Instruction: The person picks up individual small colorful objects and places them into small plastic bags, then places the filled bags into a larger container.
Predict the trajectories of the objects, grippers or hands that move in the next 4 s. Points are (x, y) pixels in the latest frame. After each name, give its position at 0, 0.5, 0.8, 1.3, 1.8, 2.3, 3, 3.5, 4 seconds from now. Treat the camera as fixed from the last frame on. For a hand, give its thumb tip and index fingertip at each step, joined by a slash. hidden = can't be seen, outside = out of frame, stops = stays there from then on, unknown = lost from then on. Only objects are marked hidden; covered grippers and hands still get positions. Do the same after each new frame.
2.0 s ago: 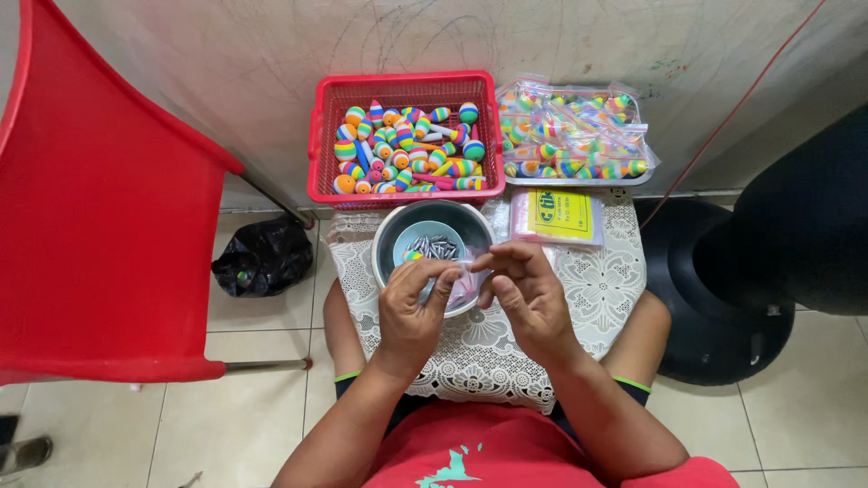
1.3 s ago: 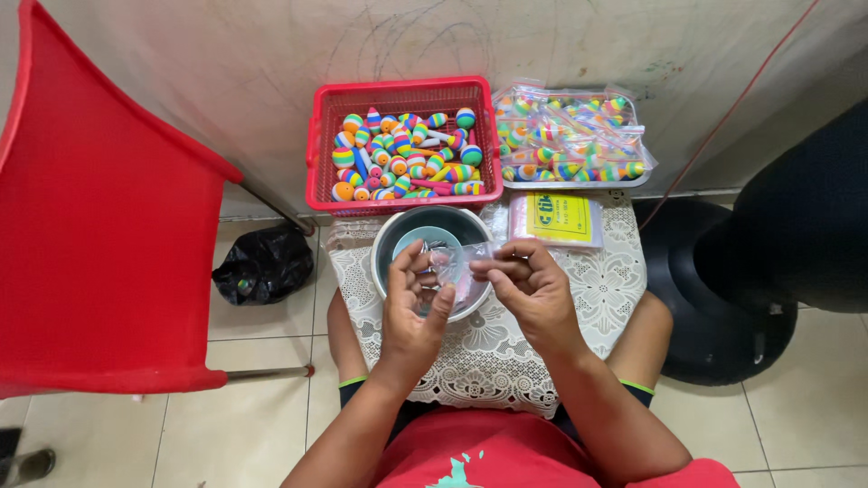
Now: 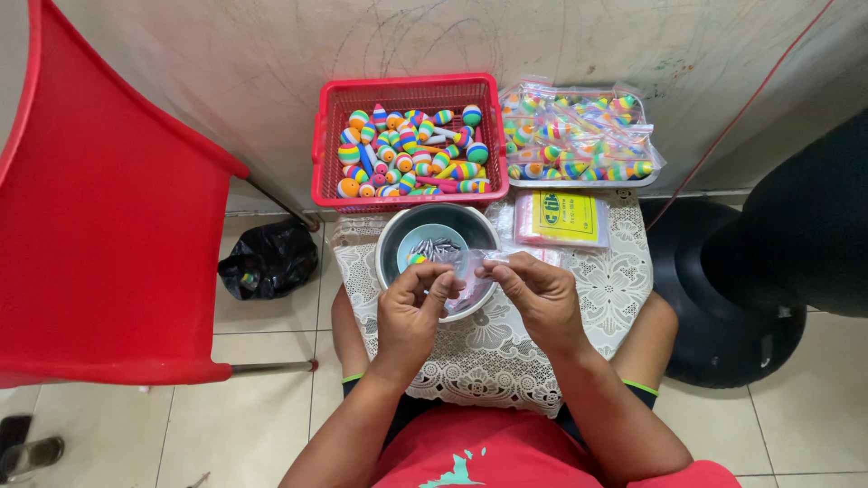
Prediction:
small clear zip bag: (471, 275) (471, 275) (468, 281) (466, 282) (459, 292) (448, 278) (449, 273) stops
rainbow striped foam float with orange end: (464, 137) (464, 137) (464, 137) (464, 137) (464, 137) (464, 137) (448, 119) (438, 108) hidden
left hand: (449, 276)/(452, 270) (452, 279)/(454, 276) (444, 275)/(447, 269) (465, 297)/(441, 247) (486, 302)/(475, 261) (462, 279)/(452, 252) (466, 274)/(456, 255) (460, 278)/(452, 249) (469, 277)/(447, 244)
right hand: (495, 269)/(484, 264) (496, 272)/(488, 269) (487, 285)/(481, 283) (484, 279)/(478, 280) (481, 281)/(464, 282) (477, 265)/(460, 262) (430, 151)/(427, 143) (434, 121)/(436, 91) (451, 161)/(446, 128)

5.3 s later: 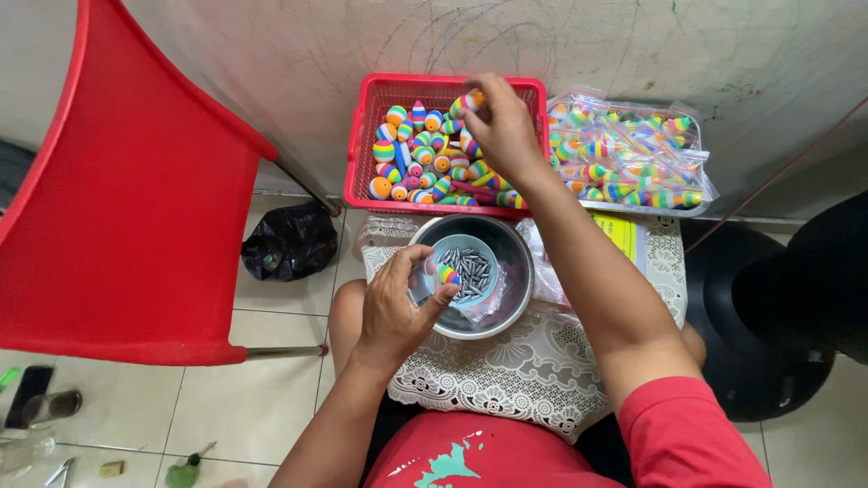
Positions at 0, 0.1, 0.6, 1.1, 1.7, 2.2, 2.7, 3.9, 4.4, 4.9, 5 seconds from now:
small clear zip bag: (433, 275) (437, 277) (475, 288) (501, 302) (508, 301) (515, 294) (499, 290) (494, 321) (497, 321) (493, 328) (492, 328)
rainbow striped foam float with orange end: (468, 103) (482, 112) (534, 234) (523, 282) (528, 287) (512, 294) (492, 286) (493, 326) (487, 331) stops
left hand: (456, 289)/(431, 255) (459, 295)/(434, 255) (506, 298)/(470, 248) (534, 303)/(514, 263) (535, 314)/(524, 267) (539, 318)/(513, 256) (519, 307)/(501, 263) (496, 309)/(497, 310) (506, 315)/(508, 313) (510, 322)/(511, 325) (512, 322)/(510, 325)
right hand: (460, 112)/(465, 89) (483, 117)/(485, 100) (542, 250)/(560, 213) (526, 296)/(548, 274) (529, 292)/(554, 273) (549, 297)/(545, 295) (531, 311)/(521, 312) (511, 329)/(509, 323) (511, 319)/(511, 318) stops

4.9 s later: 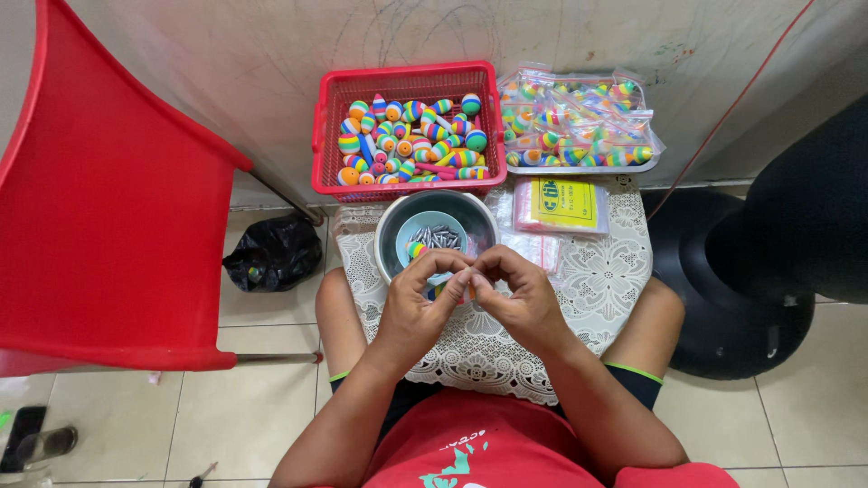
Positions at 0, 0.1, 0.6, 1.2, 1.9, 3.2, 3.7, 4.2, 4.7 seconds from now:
small clear zip bag: (454, 283) (454, 283) (453, 285) (445, 283) (449, 287) (512, 228) (591, 86) (569, 98) (567, 94)
rainbow striped foam float with orange end: (445, 290) (444, 290) (443, 292) (439, 283) (441, 289) (514, 228) (591, 88) (567, 98) (566, 94)
left hand: (466, 271)/(469, 276) (468, 271)/(469, 276) (463, 274)/(464, 280) (439, 264)/(441, 271) (462, 279)/(460, 281) (447, 268)/(430, 241) (443, 263)/(428, 243) stops
right hand: (470, 278)/(469, 278) (470, 279)/(468, 279) (469, 284)/(470, 288) (462, 295)/(466, 297) (463, 286)/(462, 288) (538, 220)/(523, 217) (610, 72)/(606, 86) (569, 92)/(568, 103) (567, 81)/(581, 93)

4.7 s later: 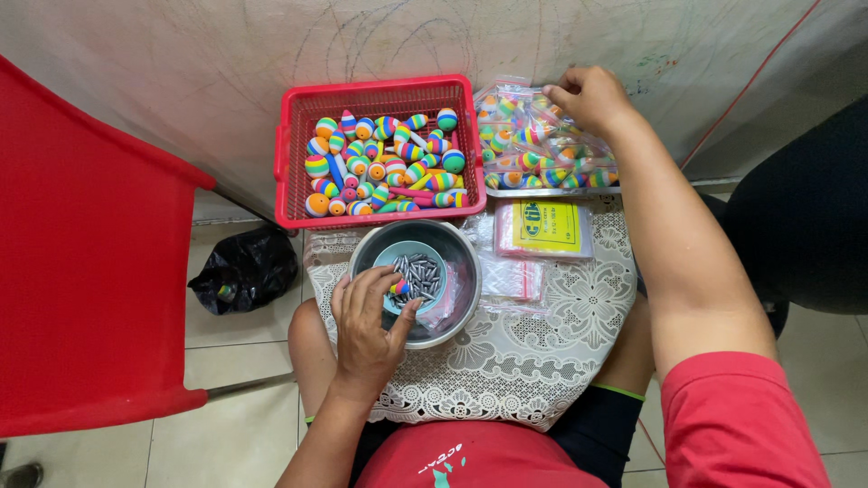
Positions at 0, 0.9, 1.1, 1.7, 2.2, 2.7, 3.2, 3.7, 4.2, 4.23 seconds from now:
left hand: (417, 301)/(401, 279) (408, 308)/(388, 285) (411, 312)/(392, 289) (432, 329)/(402, 282) (404, 327)/(351, 277) (409, 341)/(397, 324) (422, 342)/(396, 332) (433, 339)/(396, 333) stops
right hand: (546, 90)/(561, 102) (565, 84)/(571, 99) (555, 96)/(561, 94) (506, 169)/(523, 130) (509, 181)/(527, 134) (475, 301)/(477, 265) (445, 330)/(465, 306) (437, 335)/(456, 310) stops

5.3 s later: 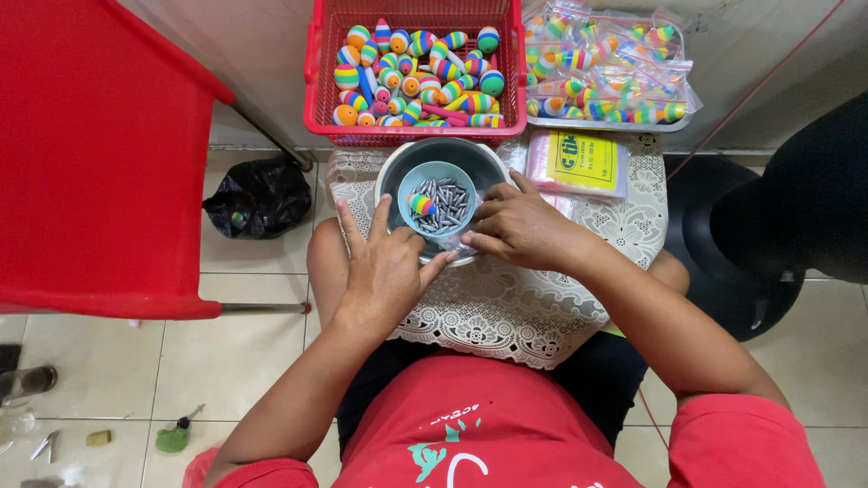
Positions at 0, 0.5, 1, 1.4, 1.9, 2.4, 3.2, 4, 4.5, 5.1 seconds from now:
small clear zip bag: (457, 244) (458, 242) (474, 220) (470, 218) (462, 220) (462, 229) (472, 237) (479, 241) (466, 247) (462, 254)
left hand: (456, 255)/(419, 254) (455, 255)/(419, 255) (449, 248)/(424, 222) (468, 202)/(464, 187) (460, 223)/(432, 177) (450, 229)/(447, 228) (451, 235)/(456, 244) (467, 244)/(466, 232) (452, 245)/(447, 213) (435, 236)/(437, 239)
right hand: (461, 242)/(473, 239) (465, 236)/(472, 240) (489, 186)/(486, 207) (501, 166)/(481, 192) (482, 209)/(476, 208) (479, 220)/(477, 211) (497, 206)/(490, 242) (507, 249)/(509, 217) (493, 249)/(486, 241) (486, 257)/(479, 255)

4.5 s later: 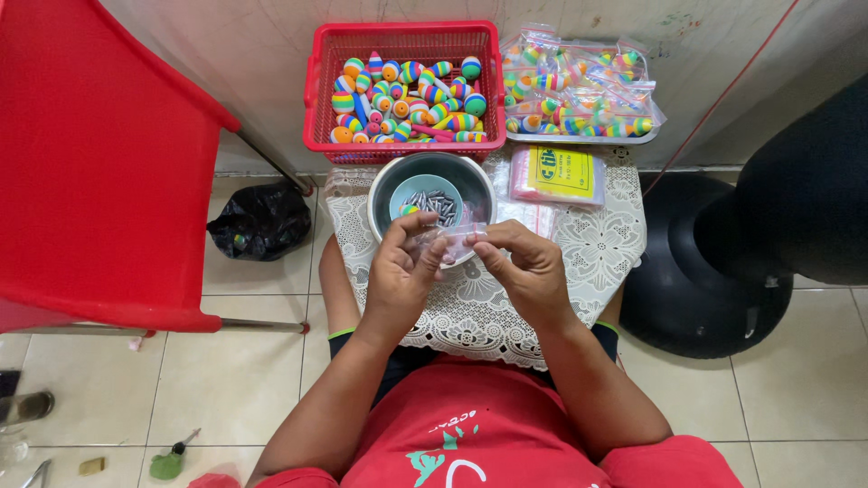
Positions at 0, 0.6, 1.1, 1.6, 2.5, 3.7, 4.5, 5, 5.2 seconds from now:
small clear zip bag: (450, 241) (447, 248) (452, 243) (444, 248) (450, 242) (435, 238) (421, 242) (366, 223) (366, 230)
left hand: (438, 241)/(434, 213) (423, 233)/(425, 237) (429, 235)/(431, 240) (418, 235)/(428, 236) (423, 235)/(432, 229) (433, 241)/(424, 221) (440, 245)/(430, 210) (386, 220)/(376, 198) (387, 221)/(384, 207)
right hand: (477, 245)/(469, 238) (470, 251)/(463, 250) (471, 250)/(467, 248) (470, 258)/(461, 251) (474, 249)/(468, 237) (478, 239)/(462, 228) (444, 239)/(436, 232) (418, 221)/(418, 205) (417, 228)/(413, 210)

